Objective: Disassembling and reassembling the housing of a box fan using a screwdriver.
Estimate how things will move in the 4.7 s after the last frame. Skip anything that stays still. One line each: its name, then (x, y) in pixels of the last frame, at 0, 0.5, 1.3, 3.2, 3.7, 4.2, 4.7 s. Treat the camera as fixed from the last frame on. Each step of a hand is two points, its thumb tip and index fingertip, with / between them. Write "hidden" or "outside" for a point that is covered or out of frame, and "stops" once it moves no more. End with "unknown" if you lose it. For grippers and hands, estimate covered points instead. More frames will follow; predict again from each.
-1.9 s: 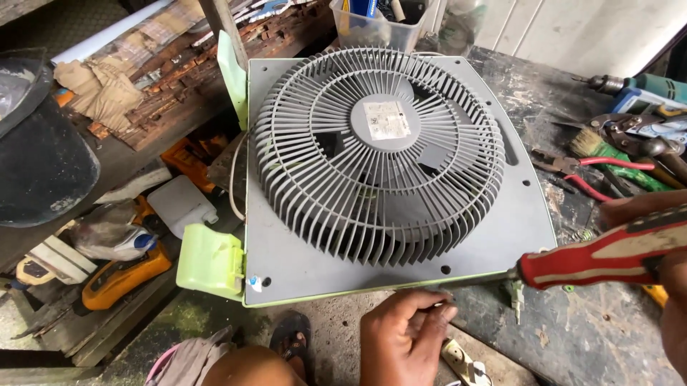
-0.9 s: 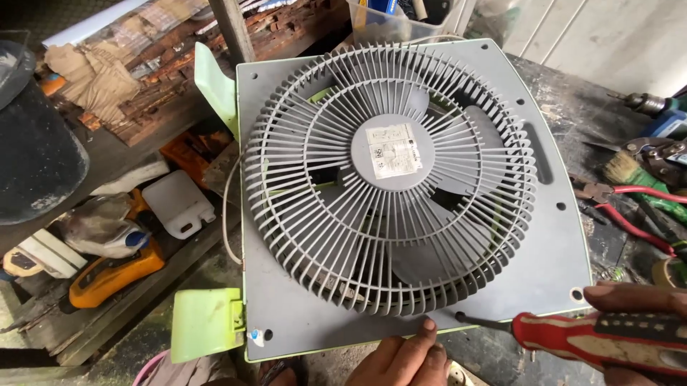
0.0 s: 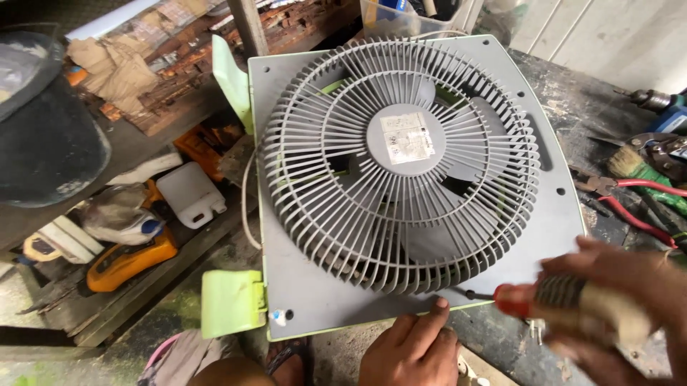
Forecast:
grey and green box fan: (406, 182) (406, 182) (406, 182) (406, 182) (406, 182) (406, 182) (388, 182)
stars-and-stripes handled screwdriver: (547, 302) (527, 328) (524, 321) hidden (682, 376) outside outside
left hand: (447, 328)/(445, 349) (425, 353)/(419, 351) (414, 376)/(412, 369) (472, 382)/(479, 385) (474, 376)/outside (472, 380)/(490, 372) (419, 371)/(431, 376)
right hand: (556, 326)/(568, 246) (507, 337)/(544, 276) (510, 337)/(537, 263) unknown

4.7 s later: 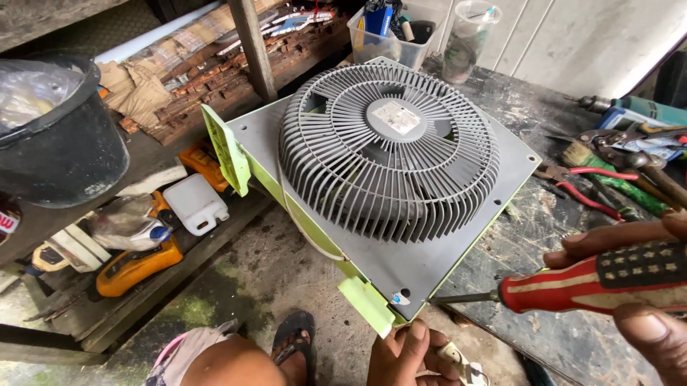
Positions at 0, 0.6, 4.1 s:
stars-and-stripes handled screwdriver: (569, 288) (507, 302) (444, 291)
left hand: (420, 316)/(430, 327) (428, 329)/(453, 354) (408, 324)/(441, 327)
right hand: (633, 307)/(658, 208) (533, 330)/(504, 258) (481, 322)/(444, 236)

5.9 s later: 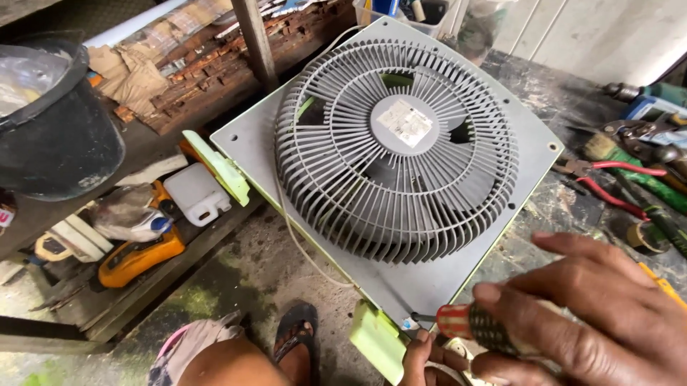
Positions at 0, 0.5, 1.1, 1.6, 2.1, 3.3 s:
stars-and-stripes handled screwdriver: (472, 324) (466, 321) (470, 327) (474, 324) (481, 319) (487, 323)
right hand: (479, 374)/(479, 293) (491, 366)/(478, 279) (471, 372)/(474, 302) (475, 365)/(474, 274) (468, 365)/(501, 276) (476, 348)/(496, 287)

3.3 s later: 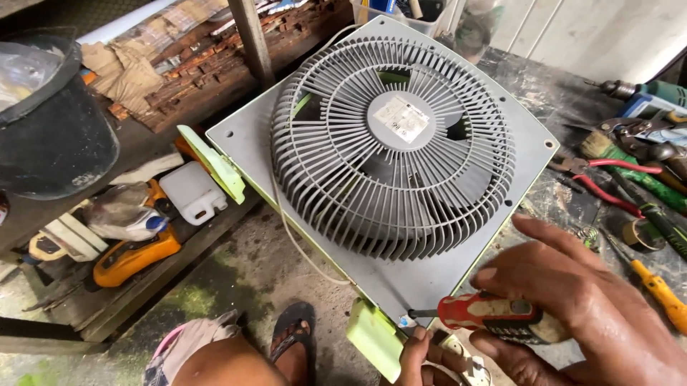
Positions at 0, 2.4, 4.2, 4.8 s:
grey and green box fan: (390, 165) (347, 159) (371, 165) (371, 165)
stars-and-stripes handled screwdriver: (485, 315) outside hidden outside
left hand: (420, 325)/(459, 354) (230, 272)/(288, 279) (528, 271)/(551, 242) (541, 275)/(539, 263)
right hand: (474, 340)/(494, 280) outside unknown

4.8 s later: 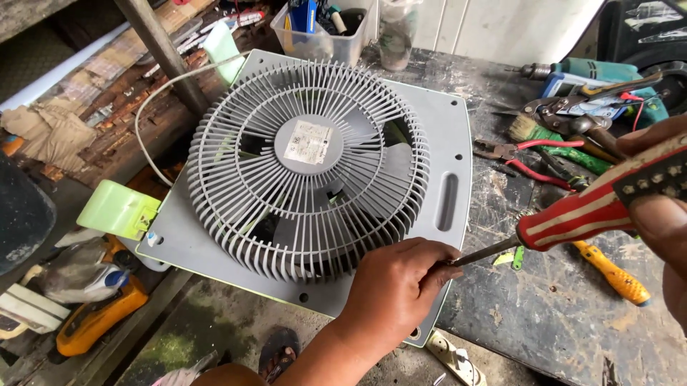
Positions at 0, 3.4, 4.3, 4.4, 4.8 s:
stars-and-stripes handled screwdriver: (580, 214) (568, 188) (502, 199) (501, 199) (497, 220)
left hand: (458, 269)/(456, 257) (445, 248)/(428, 191) (433, 287)/(425, 261) (436, 285)/(419, 266) (440, 258)/(433, 246)
right hand: (634, 194)/(634, 135) (610, 185)/outside (498, 209)/(556, 151) (499, 211)/(554, 153) (491, 233)/(526, 181)

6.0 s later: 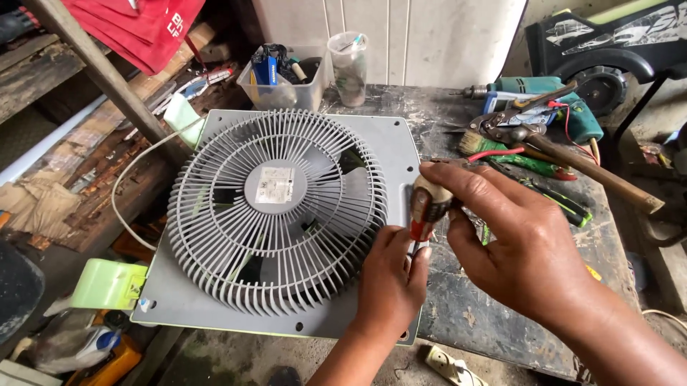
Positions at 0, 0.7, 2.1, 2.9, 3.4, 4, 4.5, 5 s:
stars-and-stripes handled screwdriver: (424, 214) (428, 221) (432, 230) (439, 226) (434, 228) (420, 231) (424, 228) (416, 230)
left hand: (423, 251)/(426, 234) (412, 254)/(425, 242) (417, 257)/(425, 259) (421, 255)/(434, 244) (422, 253)/(425, 259) (422, 255)/(429, 251) (420, 255)/(426, 262) (419, 256)/(427, 252)
right hand: (463, 210)/(428, 169) (438, 221)/(425, 171) (430, 232)/(436, 197) (424, 221)/(440, 186) (420, 230)/(423, 194) (429, 234)/(406, 186) (415, 226)/(429, 186) (424, 230)/(415, 186)

